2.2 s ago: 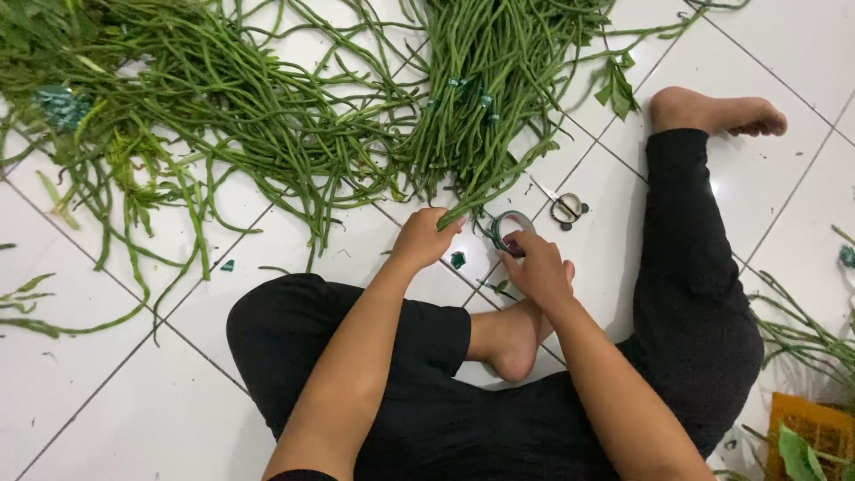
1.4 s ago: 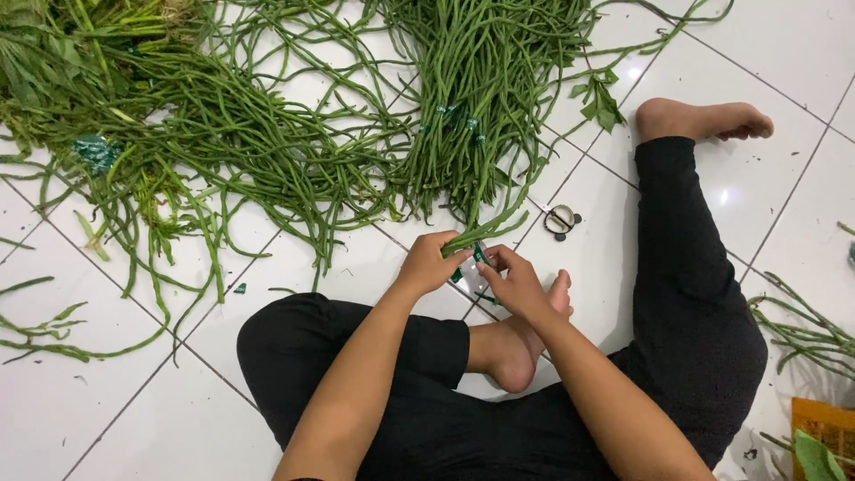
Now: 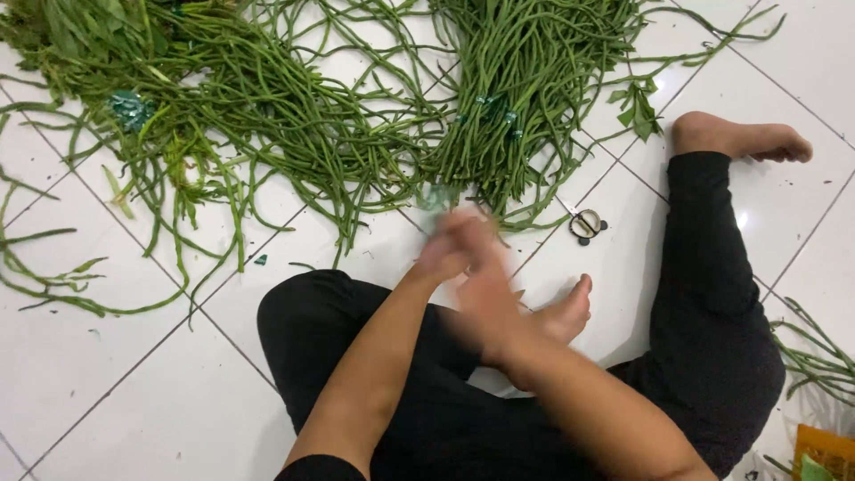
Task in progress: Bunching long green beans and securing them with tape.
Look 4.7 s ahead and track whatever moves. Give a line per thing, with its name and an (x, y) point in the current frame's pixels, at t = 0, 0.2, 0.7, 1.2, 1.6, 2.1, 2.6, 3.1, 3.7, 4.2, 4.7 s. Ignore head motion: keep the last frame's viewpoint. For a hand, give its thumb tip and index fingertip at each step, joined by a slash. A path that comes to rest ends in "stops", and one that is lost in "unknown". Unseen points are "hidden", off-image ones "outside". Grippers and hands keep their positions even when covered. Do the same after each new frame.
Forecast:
roll of green tape: (493, 248) (493, 237) (494, 204) (487, 278) (483, 281) (483, 287) (482, 273) (469, 247) (455, 223) (468, 218) (483, 207)
bunch of long green beans: (501, 228) (487, 235) (478, 240) (489, 234) (499, 245) (497, 248) (496, 251) (490, 256) (491, 229) (534, 225) (487, 251)
left hand: (475, 239)/(482, 221) (476, 245)/(477, 251) (478, 248)/(483, 255) (468, 243)/(483, 243) (493, 250)/(487, 269) (482, 249)/(478, 261) (478, 250)/(483, 260) (484, 252)/(481, 257) (472, 231)/(478, 233) (482, 236)/(487, 233) (494, 248)/(486, 243)
right hand: (465, 237)/(433, 227) (386, 225)/(363, 203) (493, 199)/(489, 191) (501, 267)/(494, 270) (492, 258)/(484, 264) (487, 264)/(481, 266) (488, 271)/(489, 265) (494, 267)/(490, 260) (291, 331)/(330, 232) (459, 231)/(460, 208) (479, 217)/(485, 190)

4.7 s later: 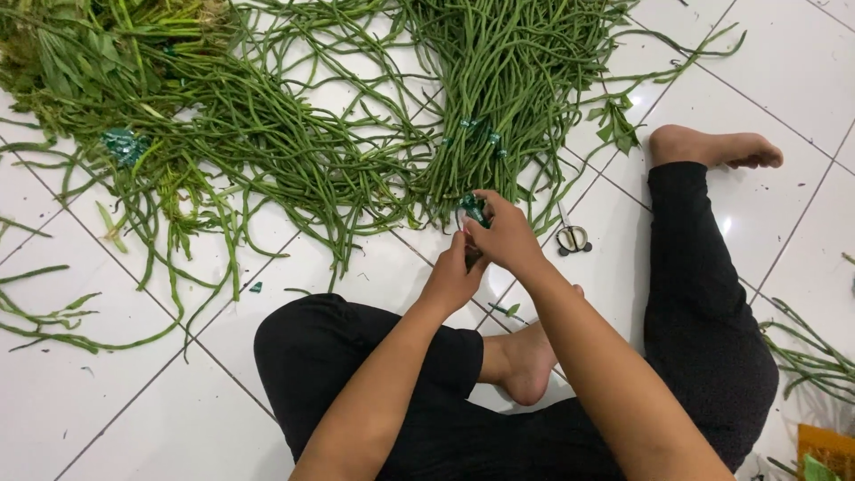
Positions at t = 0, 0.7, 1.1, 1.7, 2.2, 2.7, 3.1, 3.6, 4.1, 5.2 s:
roll of green tape: (473, 214) (478, 235) (477, 234) (484, 242) (485, 235) (492, 223) (488, 230) (494, 269) (484, 271) (476, 274)
bunch of long green beans: (478, 257) (500, 262) (499, 265) (499, 267) (495, 262) (478, 252) (472, 246) (493, 240) (490, 245) (481, 241)
scrap of green tape: hidden (514, 179) (483, 253) (467, 73) stops
left hand: (485, 254)/(477, 249) (489, 263)/(483, 253) (486, 267)/(485, 261) (489, 268)/(488, 263) (483, 264)/(469, 266) (481, 248)/(479, 268) (479, 244)/(482, 256) (485, 244)/(487, 247) (480, 251)/(477, 246) (475, 253)/(466, 257)
right hand: (470, 224)/(474, 196) (523, 181)/(517, 184) (492, 252)/(488, 242) (482, 212)/(501, 201) (491, 218)/(490, 208) (493, 215)/(491, 196) (487, 237)/(484, 206) (502, 283)/(501, 258) (488, 280)/(486, 266) (474, 278)/(474, 263)

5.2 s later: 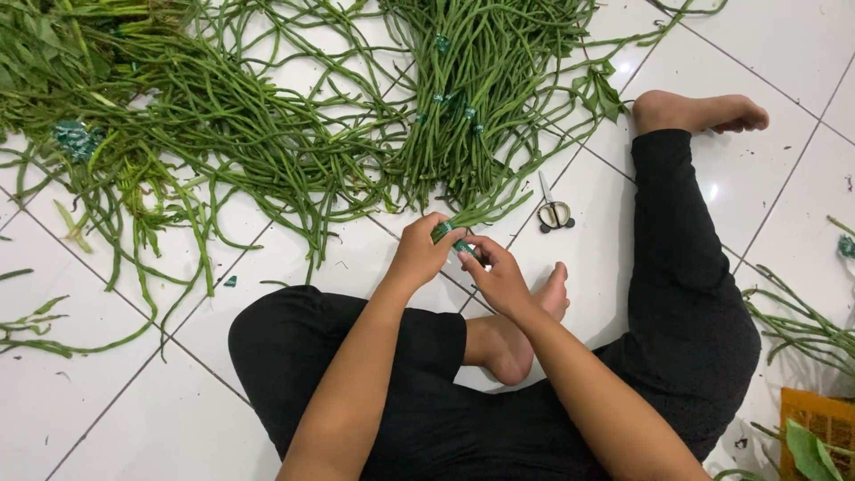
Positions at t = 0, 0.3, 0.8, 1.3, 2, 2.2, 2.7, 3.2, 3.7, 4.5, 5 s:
roll of green tape: (464, 251) (460, 248) (455, 252) (445, 258) (440, 261) (445, 264) (456, 288) (454, 290) (454, 290) (451, 290) (442, 269)
small scissors: (552, 210) (552, 210) (552, 210) (560, 204) (565, 216) (555, 236) (509, 262) (500, 258) (500, 257) (509, 255) (540, 223)
bunch of long green beans: (468, 218) (467, 215) (466, 208) (463, 211) (462, 212) (464, 216) (487, 240) (483, 241) (483, 242) (477, 239) (471, 224)
left hand: (461, 230)/(453, 235) (453, 223)/(453, 222) (450, 222)/(443, 209) (445, 223)/(442, 220) (445, 220)/(445, 219) (446, 223)/(450, 226) (465, 244)/(467, 249) (461, 246)/(465, 252) (460, 247)/(463, 251) (455, 267)/(455, 244) (449, 250)/(451, 229)
right hand: (461, 256)/(461, 240) (456, 253)/(454, 238) (469, 241)/(462, 234) (550, 224)/(568, 213) (571, 226)/(579, 223) (559, 241)/(555, 234) (513, 268)/(515, 262) (502, 263)/(506, 258) (503, 262)/(506, 257) (520, 257)/(517, 253) (541, 262)/(526, 241)

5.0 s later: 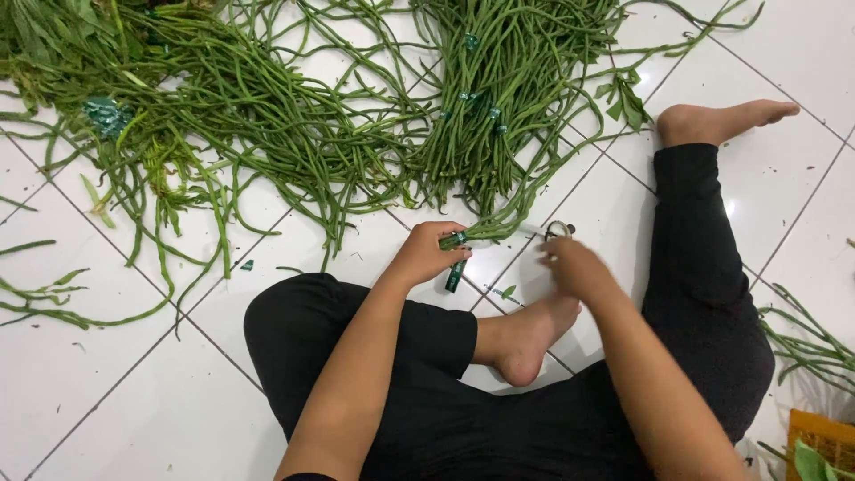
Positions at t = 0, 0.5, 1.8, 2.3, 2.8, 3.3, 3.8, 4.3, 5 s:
roll of green tape: (456, 274) (483, 282) (500, 288) stops
small scissors: (554, 234) (573, 244) stops
bunch of long green beans: (486, 231) (493, 243) (529, 243) (680, 346) outside outside (718, 310) (576, 69) hidden
left hand: (463, 256)/(466, 235) (479, 257)/(482, 239) (520, 269)/(513, 266) (630, 435)/(598, 417) outside outside (624, 364)/(622, 344) (557, 184)/(542, 121) (291, 325)/(235, 270)
right hand: (554, 272)/(540, 251) (483, 267)/(481, 255) (557, 220)/(519, 220) (731, 241)/(708, 233) outside outside (846, 257)/(833, 241) outside (554, 275)/(544, 264)

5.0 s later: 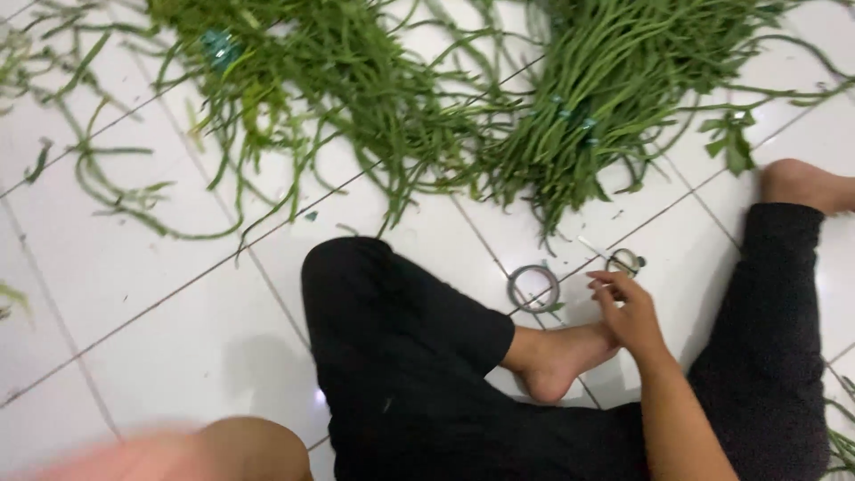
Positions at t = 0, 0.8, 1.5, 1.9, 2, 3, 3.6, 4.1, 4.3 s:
roll of green tape: (533, 287) (533, 287) (533, 287) (534, 300) (530, 299) (542, 269) (519, 278) (514, 281) (512, 278)
left hand: (356, 256)/(321, 197) outside (433, 169)/(426, 151) (503, 230)/(507, 223) (512, 238)/(513, 233) (539, 245)/(543, 248) (511, 245)/(514, 249) (511, 248)/(504, 245) (512, 238)/(502, 246)
right hand: (596, 291)/(588, 277) (595, 293)/(587, 284) (579, 293)/(577, 284) (545, 299)/(563, 280) (544, 298)/(563, 281) (539, 266)/(551, 249) (536, 253)/(525, 254) (531, 259)/(532, 257) (531, 262)/(535, 255)

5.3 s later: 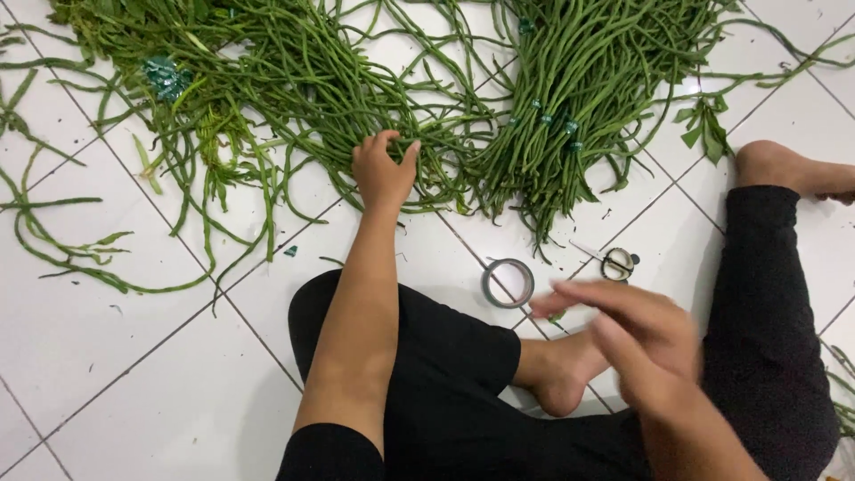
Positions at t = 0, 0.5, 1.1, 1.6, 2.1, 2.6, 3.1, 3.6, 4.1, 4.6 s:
bunch of long green beans: (387, 144) (386, 142) (534, 243) (569, 241) (537, 267) (516, 297) (508, 243) (545, 230) (544, 244) (531, 263)
left hand: (415, 148)/(398, 141) (419, 146)/(412, 144) (544, 262)/(523, 191) (464, 228)/(443, 226) (519, 240)/(519, 239) (485, 195)/(496, 213) (362, 158)/(377, 138) (452, 195)/(455, 177) (484, 214)/(496, 211) (531, 335)/(544, 334)
right hand: (597, 340)/(560, 299) (537, 283)/(530, 266) (546, 255)/(532, 262) (553, 256)/(543, 247) (544, 247)/(527, 232) (522, 316)/(527, 330) (572, 277)/(575, 279) (537, 236)/(538, 255) (549, 230)/(535, 242) (530, 236)/(520, 246)

